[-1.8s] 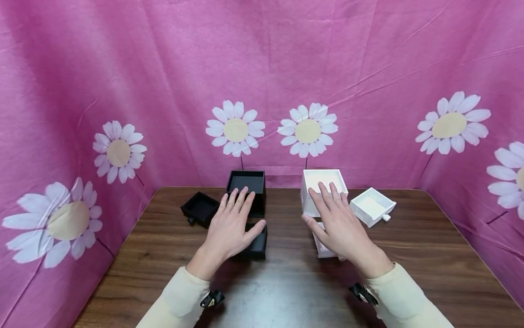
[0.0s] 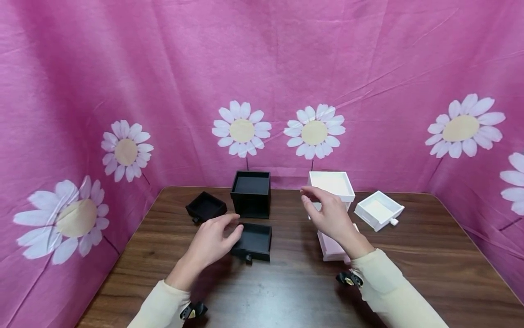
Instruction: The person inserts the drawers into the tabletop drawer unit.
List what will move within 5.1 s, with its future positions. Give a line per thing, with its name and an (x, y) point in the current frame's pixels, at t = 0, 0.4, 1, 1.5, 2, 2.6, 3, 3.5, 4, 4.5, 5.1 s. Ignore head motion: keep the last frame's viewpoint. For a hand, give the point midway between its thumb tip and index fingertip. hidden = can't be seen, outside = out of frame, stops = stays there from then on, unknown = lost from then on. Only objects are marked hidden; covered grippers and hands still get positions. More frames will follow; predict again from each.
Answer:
left hand: (245, 224) (239, 230) (234, 242) (236, 247) (240, 257) (244, 263) (247, 262) (253, 262) stops
right hand: (309, 194) (302, 191) (292, 189) (284, 186) (279, 184) (276, 181) (273, 178) stops

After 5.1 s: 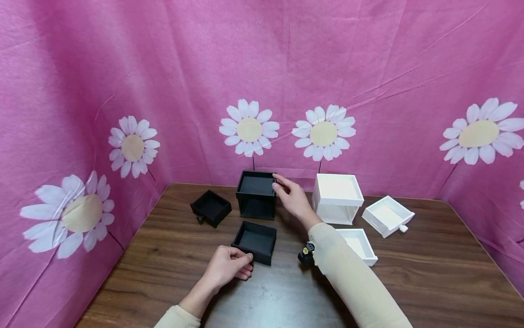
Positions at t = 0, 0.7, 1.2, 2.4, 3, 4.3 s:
black drawer with knob: (255, 242) (252, 239) (252, 231) (254, 222) (253, 223) (255, 218)
left hand: (258, 263) (257, 256) (257, 249) (261, 239) (260, 240) (261, 230)

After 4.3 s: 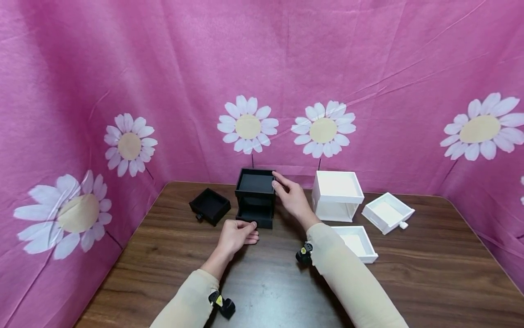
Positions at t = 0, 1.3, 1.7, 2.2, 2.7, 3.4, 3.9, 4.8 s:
left hand: (261, 228) (263, 220) (262, 217) (262, 216) (259, 219) (251, 221) (246, 224) (225, 227)

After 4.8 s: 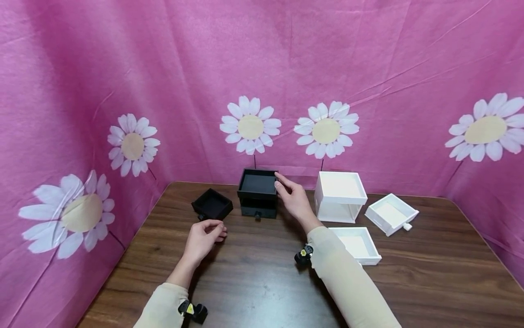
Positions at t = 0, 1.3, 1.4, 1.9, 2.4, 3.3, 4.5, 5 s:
black drawer with knob: (212, 206) (212, 206) (212, 206) (212, 206) (212, 207) (212, 210) (212, 217) (216, 220)
left hand: (227, 227) (202, 225) (201, 224) (202, 221) (204, 219) (207, 223) (208, 232) (213, 235)

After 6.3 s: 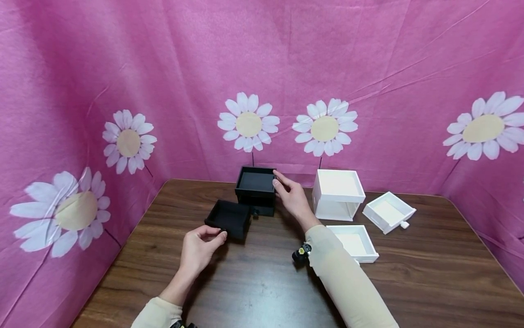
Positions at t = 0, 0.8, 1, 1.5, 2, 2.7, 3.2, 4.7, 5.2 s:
black drawer with knob: (228, 220) (238, 221) (241, 221) (247, 218) (252, 214) (254, 213) (253, 213) (253, 210) (253, 208)
left hand: (227, 237) (237, 239) (241, 238) (248, 235) (254, 231) (256, 228) (255, 228) (257, 223) (257, 220)

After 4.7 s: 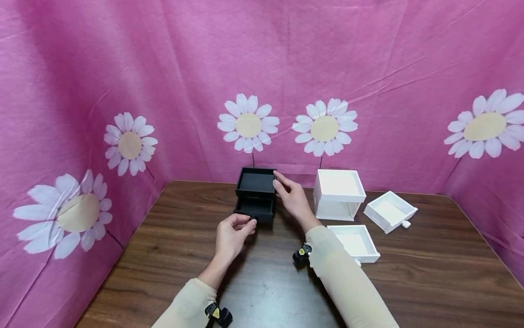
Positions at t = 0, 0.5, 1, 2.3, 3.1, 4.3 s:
left hand: (258, 223) (257, 220) (258, 215) (257, 208) (267, 228) (290, 227)
right hand: (279, 176) (279, 176) (279, 176) (279, 177) (294, 192) (335, 223)

